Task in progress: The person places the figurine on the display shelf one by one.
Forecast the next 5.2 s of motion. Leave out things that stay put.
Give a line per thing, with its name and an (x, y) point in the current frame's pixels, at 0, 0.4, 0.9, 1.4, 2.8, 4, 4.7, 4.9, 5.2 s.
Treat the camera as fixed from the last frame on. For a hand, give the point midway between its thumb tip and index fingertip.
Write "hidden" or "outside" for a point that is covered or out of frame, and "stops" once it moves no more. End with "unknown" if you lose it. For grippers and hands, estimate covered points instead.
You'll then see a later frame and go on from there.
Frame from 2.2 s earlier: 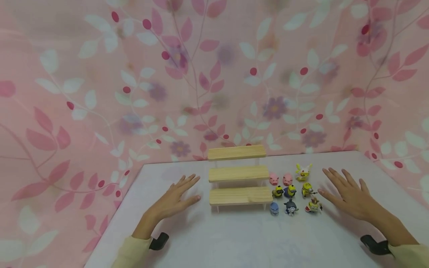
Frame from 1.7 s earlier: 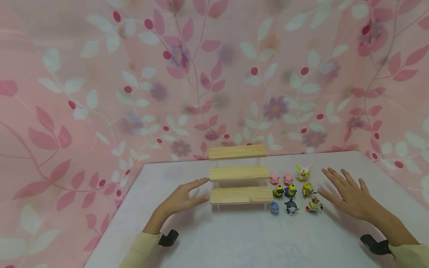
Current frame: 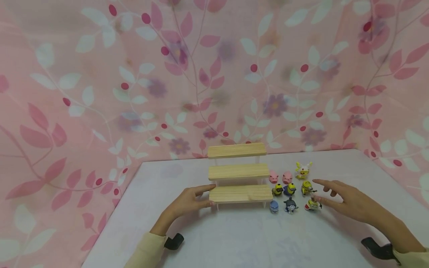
yellow and white figurine with red accents: (312, 203) (312, 203) (311, 203) (311, 203) (292, 190) (241, 187) (225, 190) (222, 190) (221, 190)
right hand: (314, 192) (313, 200) (313, 205) (313, 205) (294, 193) (242, 187) (224, 189) (221, 190) (218, 190)

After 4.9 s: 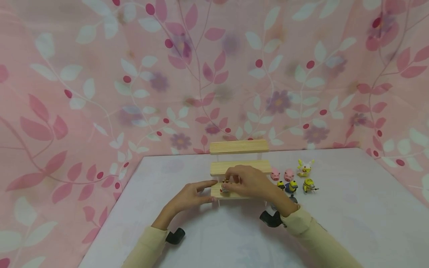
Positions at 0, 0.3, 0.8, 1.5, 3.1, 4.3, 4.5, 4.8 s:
right hand: (223, 186) (221, 187) (220, 186) (222, 186) (260, 191) (282, 198) (284, 198) (287, 200)

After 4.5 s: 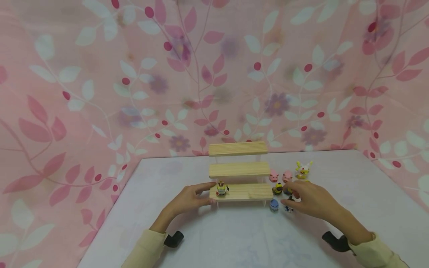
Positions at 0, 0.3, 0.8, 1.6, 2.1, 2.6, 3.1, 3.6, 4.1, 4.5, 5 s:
black-hooded white figurine: (289, 205) (289, 205) (290, 204) (290, 204) (288, 200) (281, 194) (270, 190) (261, 186) (253, 185) (247, 185) (243, 188)
right hand: (283, 200) (286, 201) (288, 204) (288, 203) (287, 201) (281, 196) (270, 192) (260, 187) (252, 185) (245, 186) (241, 187)

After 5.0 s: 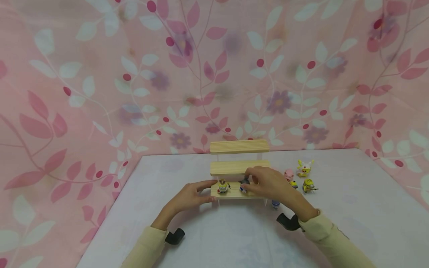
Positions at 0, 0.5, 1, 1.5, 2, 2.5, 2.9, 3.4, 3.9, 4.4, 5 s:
right hand: (243, 185) (241, 185) (245, 185) (254, 190) (263, 194) (272, 198) (275, 199) (275, 202) (274, 205) (275, 207) (280, 205)

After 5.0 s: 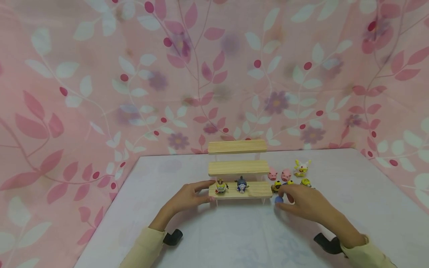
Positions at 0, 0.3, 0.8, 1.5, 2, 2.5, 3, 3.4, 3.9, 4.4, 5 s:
small blue figurine: (279, 201) (278, 198) (273, 191) (262, 185) stops
right hand: (277, 204) (277, 201) (271, 195) (262, 188) (259, 188) (266, 185) (272, 185) (274, 185) (276, 187) (277, 188) (280, 182)

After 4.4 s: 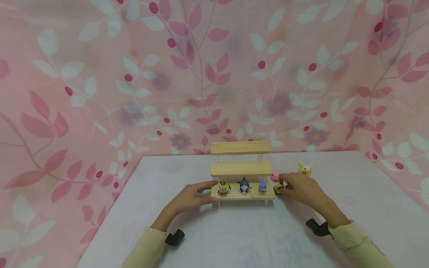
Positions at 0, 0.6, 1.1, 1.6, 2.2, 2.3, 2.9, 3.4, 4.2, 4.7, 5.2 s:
yellow minion figurine in olive outfit: (279, 188) (283, 182) (279, 176) (260, 171) (236, 166) (234, 166) (223, 165) (219, 164) stops
right hand: (280, 190) (284, 184) (281, 177) (262, 173) (237, 167) (235, 167) (223, 165) (218, 164) (221, 163) (235, 167) (250, 169)

